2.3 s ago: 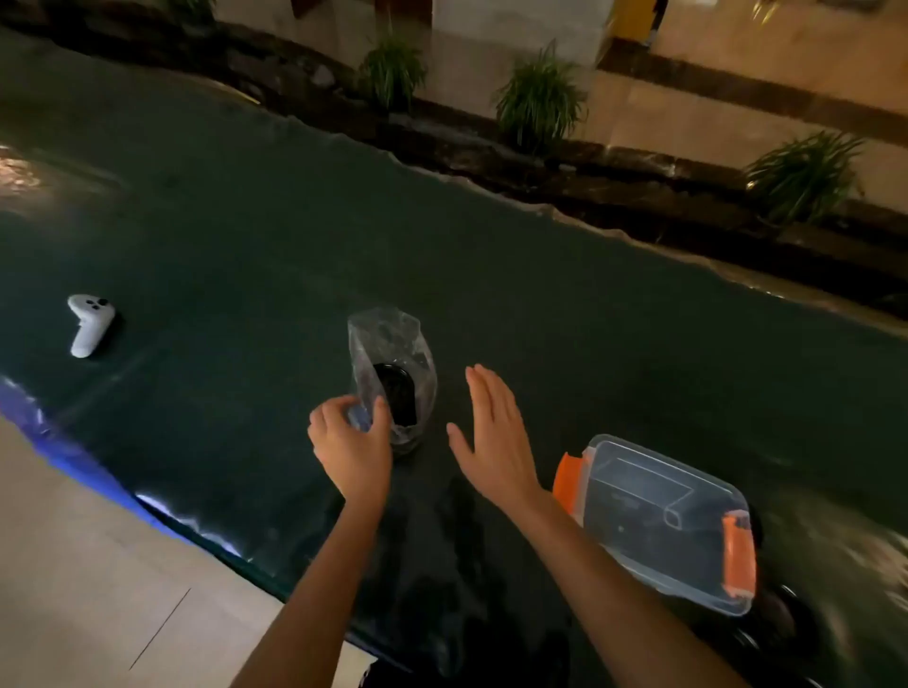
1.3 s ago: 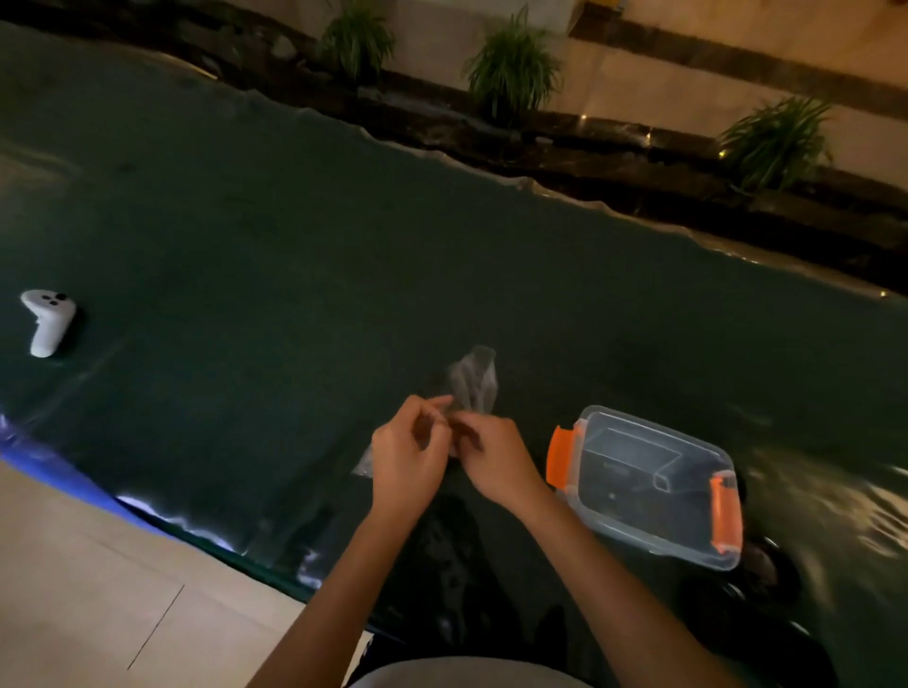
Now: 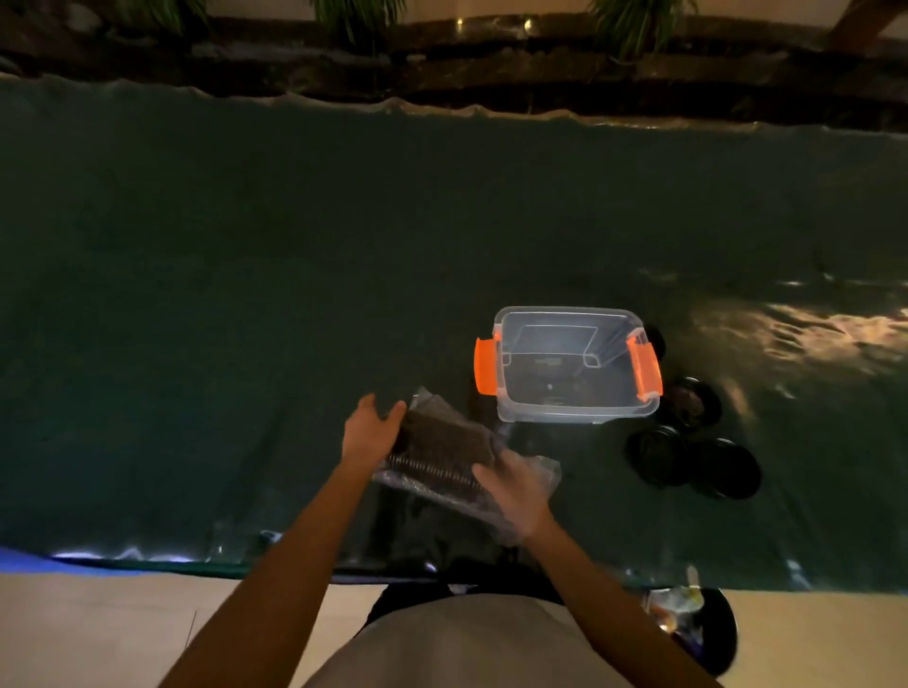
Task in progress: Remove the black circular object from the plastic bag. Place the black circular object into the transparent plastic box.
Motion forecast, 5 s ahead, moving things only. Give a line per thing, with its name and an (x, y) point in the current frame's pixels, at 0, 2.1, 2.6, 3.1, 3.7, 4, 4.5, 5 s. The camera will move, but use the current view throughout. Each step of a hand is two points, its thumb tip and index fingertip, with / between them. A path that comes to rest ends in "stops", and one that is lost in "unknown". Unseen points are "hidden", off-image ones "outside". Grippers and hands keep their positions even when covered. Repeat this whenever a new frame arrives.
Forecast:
clear plastic bag: (461, 465) (495, 450) (391, 430) (394, 411) (364, 389) stops
tall stack of black lids: (443, 454) (509, 477) (536, 476) (536, 472) (558, 455) (601, 395) (596, 335) (565, 359)
left hand: (400, 405)/(374, 402) (451, 363)/(458, 364) (298, 366)/(303, 370) (296, 417)/(299, 417) (586, 469)/(574, 415) (598, 375)/(587, 344) (565, 343)/(542, 295) (540, 368)/(527, 330)
right hand: (475, 470)/(483, 458) (531, 476)/(513, 466) (557, 476)/(529, 467) (562, 473)/(534, 464) (573, 447)/(540, 440) (635, 387)/(597, 379) (613, 341)/(615, 323) (575, 354)/(579, 343)

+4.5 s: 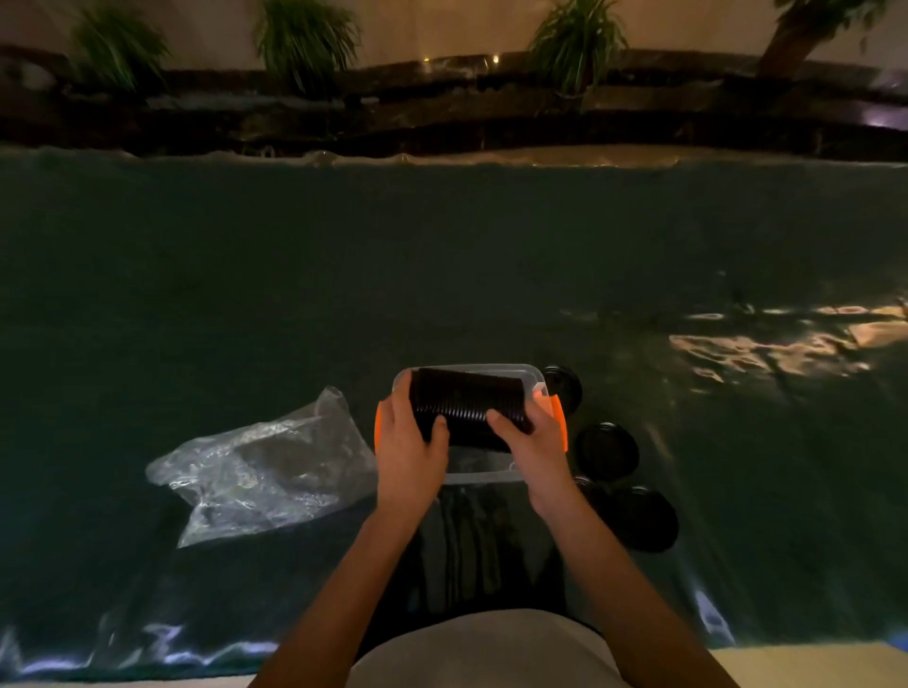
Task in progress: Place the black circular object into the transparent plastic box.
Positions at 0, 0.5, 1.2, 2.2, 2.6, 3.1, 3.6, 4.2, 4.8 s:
tall stack of black lids: (468, 407) (461, 423) (456, 427) (453, 436) stops
round black lid: (592, 499) (592, 499) (592, 499) (575, 507) (558, 523) (550, 532) (574, 529) (556, 389) (531, 403)
round black lid: (643, 519) (643, 519) (643, 519) (636, 517) (628, 522) (633, 504) (590, 454) stops
left hand: (437, 417)/(411, 369) (438, 431)/(426, 392) (465, 442)/(463, 401) (624, 515)/(618, 478) (594, 536)/(597, 467) (591, 550)/(589, 476) (619, 541)/(609, 469) (597, 407)/(594, 355) (569, 417)/(573, 371)
right hand: (488, 410)/(491, 391) (474, 414)/(476, 404) (472, 420)/(478, 406) (654, 477)/(657, 454) (620, 528)/(641, 471) (631, 506)/(659, 463) (593, 467)/(609, 414) (587, 467)/(601, 413) (575, 461)/(591, 419)

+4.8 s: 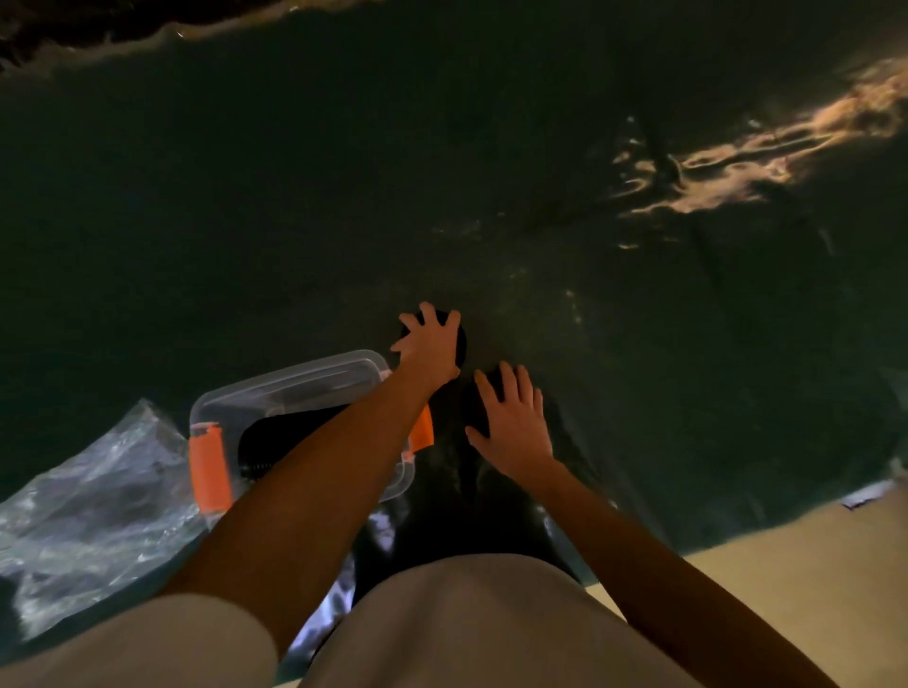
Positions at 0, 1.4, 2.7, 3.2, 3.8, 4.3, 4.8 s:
tall stack of black lids: (284, 437) (284, 437) (284, 437) (284, 437) (330, 452) (315, 429) (314, 426)
round black lid: (437, 338) (475, 435) hidden hidden hidden hidden hidden
round black lid: (495, 400) (532, 452) hidden hidden hidden hidden hidden
round black lid: (494, 404) (528, 454) hidden hidden hidden hidden hidden
round black lid: (437, 345) (472, 451) hidden hidden hidden hidden hidden
left hand: (454, 374)/(453, 311) (508, 452)/(475, 407) (427, 501)/(450, 475) (379, 493)/(419, 494) (284, 453)/(283, 413) (372, 474)/(363, 395) (358, 450)/(353, 384)
right hand: (467, 425)/(481, 370) (541, 420)/(507, 404) (432, 556)/(455, 450) (380, 570)/(397, 481) (330, 463)/(347, 398) (330, 421)/(356, 374) (337, 416)/(354, 361)

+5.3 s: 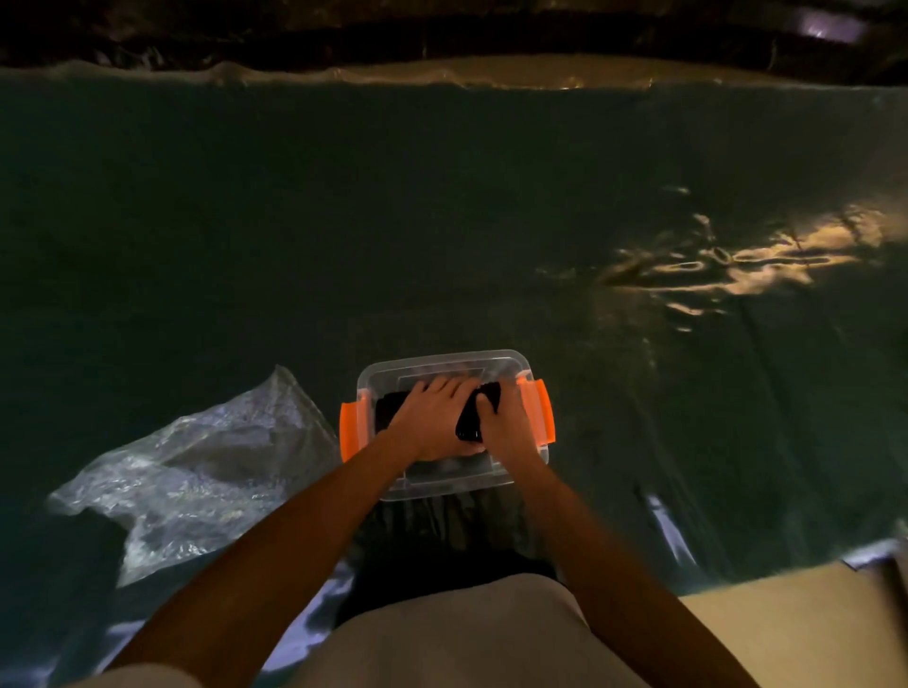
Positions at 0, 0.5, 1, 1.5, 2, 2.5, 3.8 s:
left hand: (487, 444)/(478, 381) (490, 442)/(477, 389) (490, 444)/(480, 382) (491, 448)/(486, 383) (496, 449)/(487, 388) (491, 443)/(478, 402) (493, 448)/(486, 400)
right hand: (480, 396)/(499, 373) (489, 394)/(503, 374) (507, 378)/(507, 362) (521, 377)/(522, 355) (494, 400)/(510, 370) (485, 396)/(494, 384) (497, 394)/(506, 383)

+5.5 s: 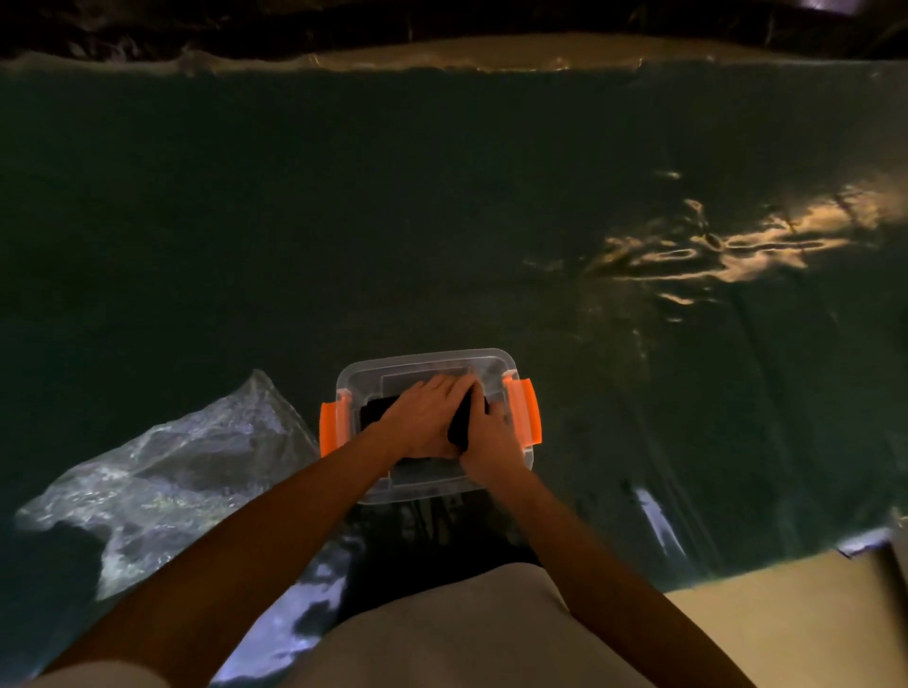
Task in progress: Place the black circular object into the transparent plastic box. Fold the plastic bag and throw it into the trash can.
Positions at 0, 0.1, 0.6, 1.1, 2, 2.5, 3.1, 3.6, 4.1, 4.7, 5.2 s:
clear plastic bag: (177, 482) (177, 482) (177, 482) (177, 482) (177, 482) (189, 492) (84, 592) (273, 663) (478, 642) (645, 665) (658, 673)
tall stack of black lids: (416, 426) (416, 424) (417, 426) (424, 426) (433, 450) stops
left hand: (465, 446)/(470, 381) (468, 449)/(475, 385) (466, 451)/(466, 387) (472, 444)/(466, 378) (248, 515)/(270, 528) (226, 519)/(242, 527) (16, 589)/(63, 573) (152, 603)/(208, 568) (384, 554)/(405, 565) (506, 524)/(560, 559) (523, 536)/(545, 594)
right hand: (456, 432)/(473, 383) (459, 436)/(477, 379) (462, 431)/(487, 377) (476, 420)/(493, 374) (386, 471)/(367, 447) (320, 541)/(296, 509) (272, 495)/(277, 473) (346, 600)/(325, 553) (552, 574)/(516, 540) (725, 627)/(732, 657) (790, 565)/(789, 588)

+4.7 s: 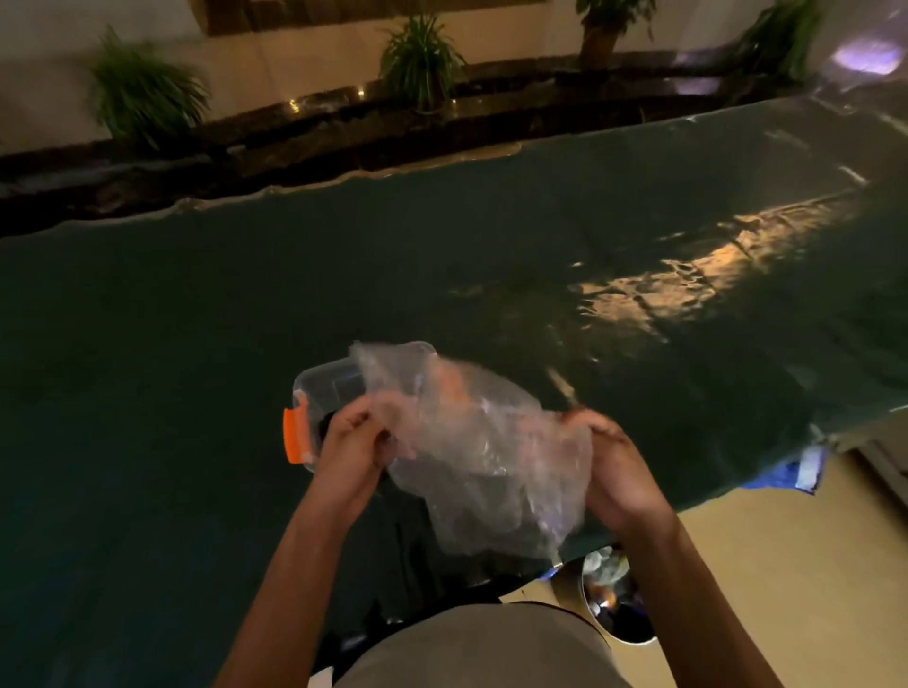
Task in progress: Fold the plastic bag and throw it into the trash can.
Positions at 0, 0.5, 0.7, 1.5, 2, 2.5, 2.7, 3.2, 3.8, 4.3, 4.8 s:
clear plastic bag: (480, 451) (491, 456) (483, 480) (506, 425) (505, 432) (518, 425) (524, 437) (528, 473) (556, 415) (632, 457) (671, 511)
left hand: (396, 409)/(420, 403) (401, 404)/(404, 416) (439, 406)/(430, 421) (431, 386)/(485, 407) (474, 410)/(485, 413) (474, 398)/(485, 381) (481, 420)/(495, 418) (494, 433)/(517, 437) (566, 437)/(557, 417) (571, 463)/(595, 441) (610, 476)/(637, 487)
right hand: (555, 438)/(549, 443) (600, 394)/(595, 403) (547, 392)/(509, 398) (510, 407)/(501, 391) (531, 404)/(525, 391) (555, 419)/(541, 410) (570, 415)/(560, 410) (527, 469)/(513, 453) (564, 425)/(566, 436) (660, 459)/(658, 456) (653, 515)/(643, 496)

